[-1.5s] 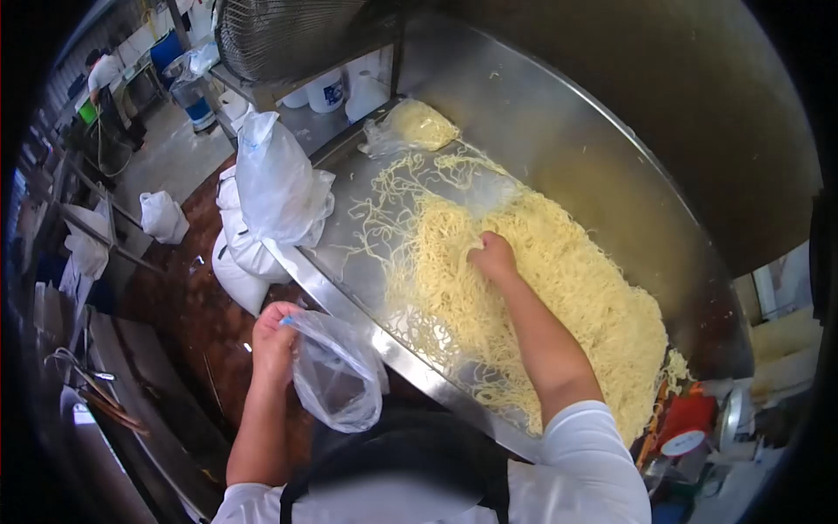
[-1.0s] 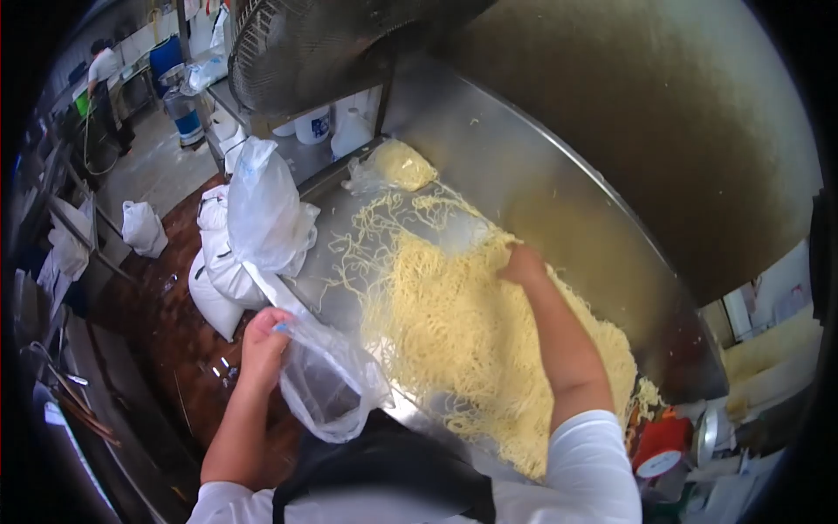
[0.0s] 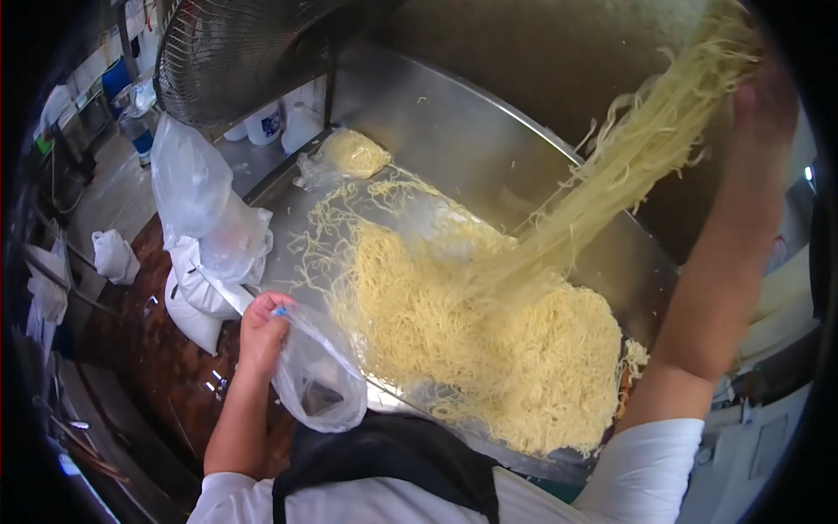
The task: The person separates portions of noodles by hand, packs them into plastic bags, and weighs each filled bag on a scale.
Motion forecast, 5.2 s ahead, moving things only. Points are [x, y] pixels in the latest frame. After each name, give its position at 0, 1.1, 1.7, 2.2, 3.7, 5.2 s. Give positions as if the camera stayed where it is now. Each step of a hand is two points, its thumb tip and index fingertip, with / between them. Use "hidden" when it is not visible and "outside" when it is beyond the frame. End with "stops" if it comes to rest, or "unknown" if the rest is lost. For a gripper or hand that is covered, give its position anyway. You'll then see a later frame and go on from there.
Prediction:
clear plastic bag: [318, 371] [201, 354] [229, 281] [219, 335] [254, 379] [276, 378]
bunch of yellow noodles: [635, 151] [457, 269] [479, 294] hidden [454, 295] [435, 234]
left hand: [284, 308]/[286, 303] [182, 314]/[189, 274] [200, 225]/[187, 197] [212, 286]/[203, 232] [257, 320]/[255, 311] [268, 323]/[270, 326]

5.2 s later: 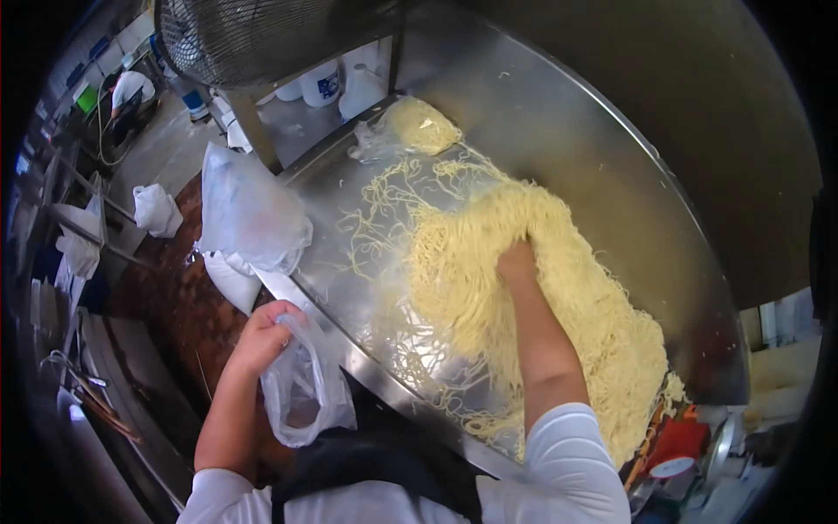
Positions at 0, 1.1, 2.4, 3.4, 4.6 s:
clear plastic bag: [305, 383] [357, 380] [391, 399] [570, 186] [522, 388]
bunch of yellow noodles: [504, 229] [513, 235] [744, 313] [743, 437] [561, 444]
left hand: [303, 320]/[304, 324] [347, 311]/[346, 316] [338, 319]/[346, 315] [503, 126]/[526, 139] [567, 292]/[580, 261]
right hand: [503, 255]/[515, 246] [505, 253]/[519, 238] [774, 311]/[791, 287] unknown

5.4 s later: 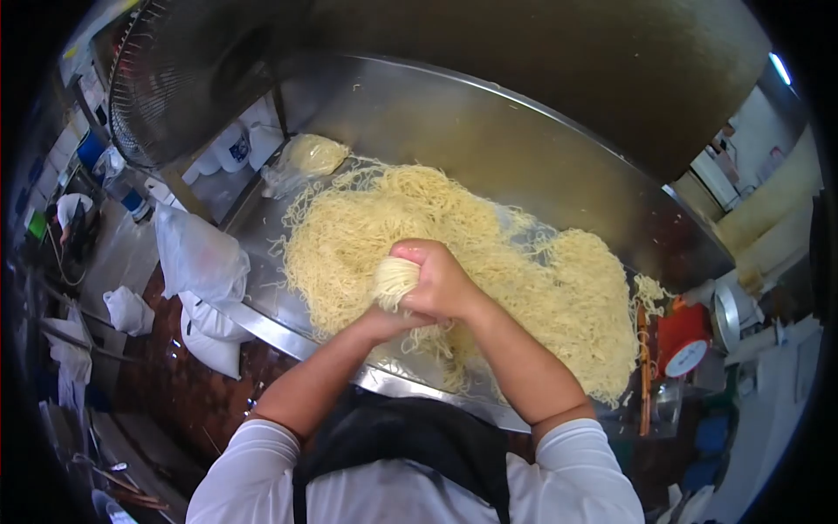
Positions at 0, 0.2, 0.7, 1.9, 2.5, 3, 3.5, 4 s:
clear plastic bag: [419, 334] [429, 351] [361, 340] [309, 320] [406, 283] [407, 329] [368, 304] [356, 313]
bunch of yellow noodles: [403, 291] [415, 294] [360, 218] [300, 192] [489, 225] [424, 279] [377, 317] [366, 329]
left hand: [438, 324]/[437, 287] [416, 295]/[414, 259] [261, 177]/[314, 145] [204, 95]/[258, 64] [453, 217]/[459, 189] [434, 260]/[444, 248] [341, 244]/[350, 228] [300, 265]/[308, 243]
right hand: [398, 295]/[391, 279] [419, 291]/[418, 253] [560, 300]/[562, 291] [408, 339]/[409, 310] [515, 212]/[501, 105] [396, 282]/[400, 269] [438, 363]/[437, 317] [469, 372]/[472, 366]

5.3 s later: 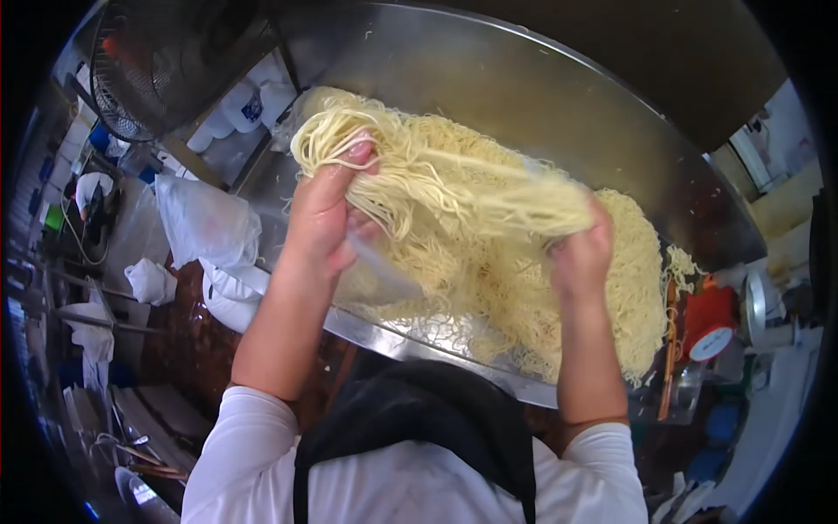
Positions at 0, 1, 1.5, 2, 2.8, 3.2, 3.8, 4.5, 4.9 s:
clear plastic bag: [399, 262] [377, 310] [373, 294] [363, 302] [387, 297] [370, 309] [343, 288] [400, 306] [516, 391]
bunch of yellow noodles: [419, 203] [387, 288] [375, 294] [382, 297] [395, 302] [377, 309] [387, 313] [400, 318] [507, 386]
left hand: [350, 148]/[369, 146] [345, 289]/[344, 285] [322, 283]/[334, 270] [380, 237]/[397, 227] [399, 269]/[410, 254] [357, 298]/[347, 291] [333, 264]/[350, 244] [386, 270]/[395, 280] [469, 368]/[471, 351]
right hand: [558, 208]/[544, 190] [487, 245]/[507, 261] [439, 282]/[463, 231] [352, 294]/[344, 278] [417, 281]/[416, 276] [454, 248]/[467, 266] [336, 297]/[352, 290] [423, 296]/[429, 280] [561, 386]/[555, 384]

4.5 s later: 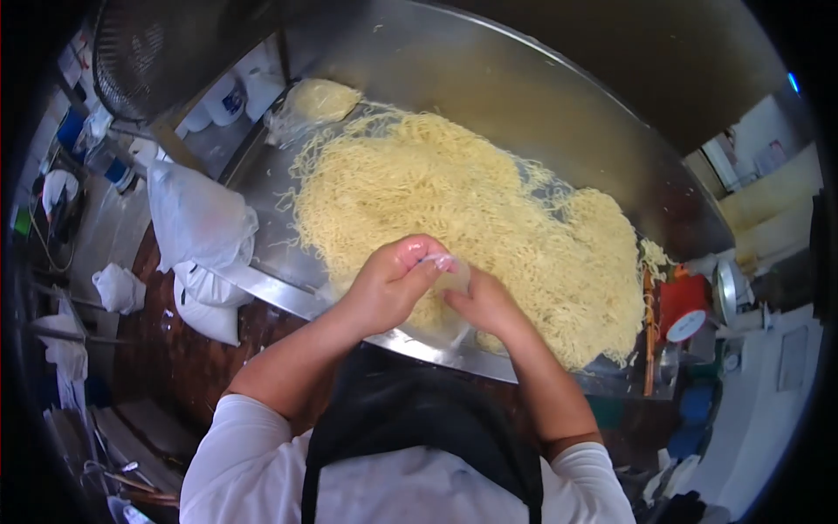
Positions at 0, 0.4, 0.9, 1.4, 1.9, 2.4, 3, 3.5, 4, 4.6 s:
clear plastic bag: [439, 299] [545, 368] [658, 384] [731, 351] [770, 320] [754, 312] [753, 316] [751, 322] [744, 314] [748, 314]
bunch of yellow noodles: [432, 312] [513, 358] [620, 391] [685, 338] [750, 311] [735, 301] stops
left hand: [443, 263]/[448, 272] [509, 353]/[508, 337] [638, 345]/[642, 350] [761, 326]/[761, 330] [783, 274]/[785, 275] [758, 279]/[759, 275] [759, 287]/[753, 278] [754, 293]/[747, 285] [756, 293]/[749, 282] [751, 304]/[756, 285]
right hand: [450, 289]/[453, 273] [585, 360]/[581, 360] [681, 381]/[683, 380] [722, 358]/[722, 351] [785, 315]/[785, 313] [764, 314]/[763, 311] [767, 316]/[764, 311] [766, 323]/[763, 319] [771, 329]/[770, 326] [745, 308]/[745, 302]

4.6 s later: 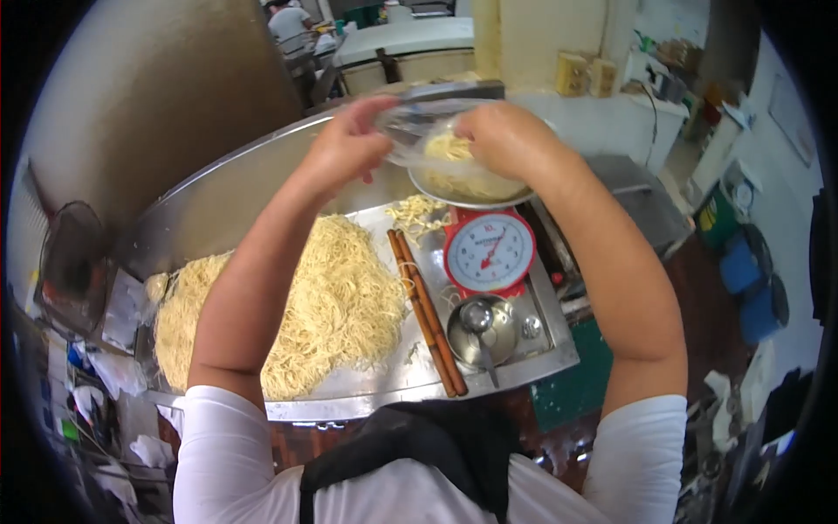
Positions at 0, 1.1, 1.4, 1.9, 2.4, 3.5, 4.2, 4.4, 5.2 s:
clear plastic bag: [452, 151] [458, 155] [457, 157] [456, 157] [426, 162] [436, 166] [326, 121] [253, 246] [333, 361]
bunch of yellow noodles: [465, 164] [465, 164] [465, 164] [465, 164] [465, 164] [457, 172] [386, 143] [298, 277] [325, 364]
left hand: [385, 146]/[394, 104] [405, 60]/[417, 63] [254, 27]/[258, 26] [106, 174]/[110, 181] [256, 319]/[254, 298] [396, 134]/[393, 130] [260, 59]/[281, 65] [202, 168]/[223, 178] [287, 366]/[265, 335]
right hand: [478, 144]/[471, 138] [441, 128]/[447, 122] [465, 151]/[475, 148] [466, 133]/[460, 128] unknown

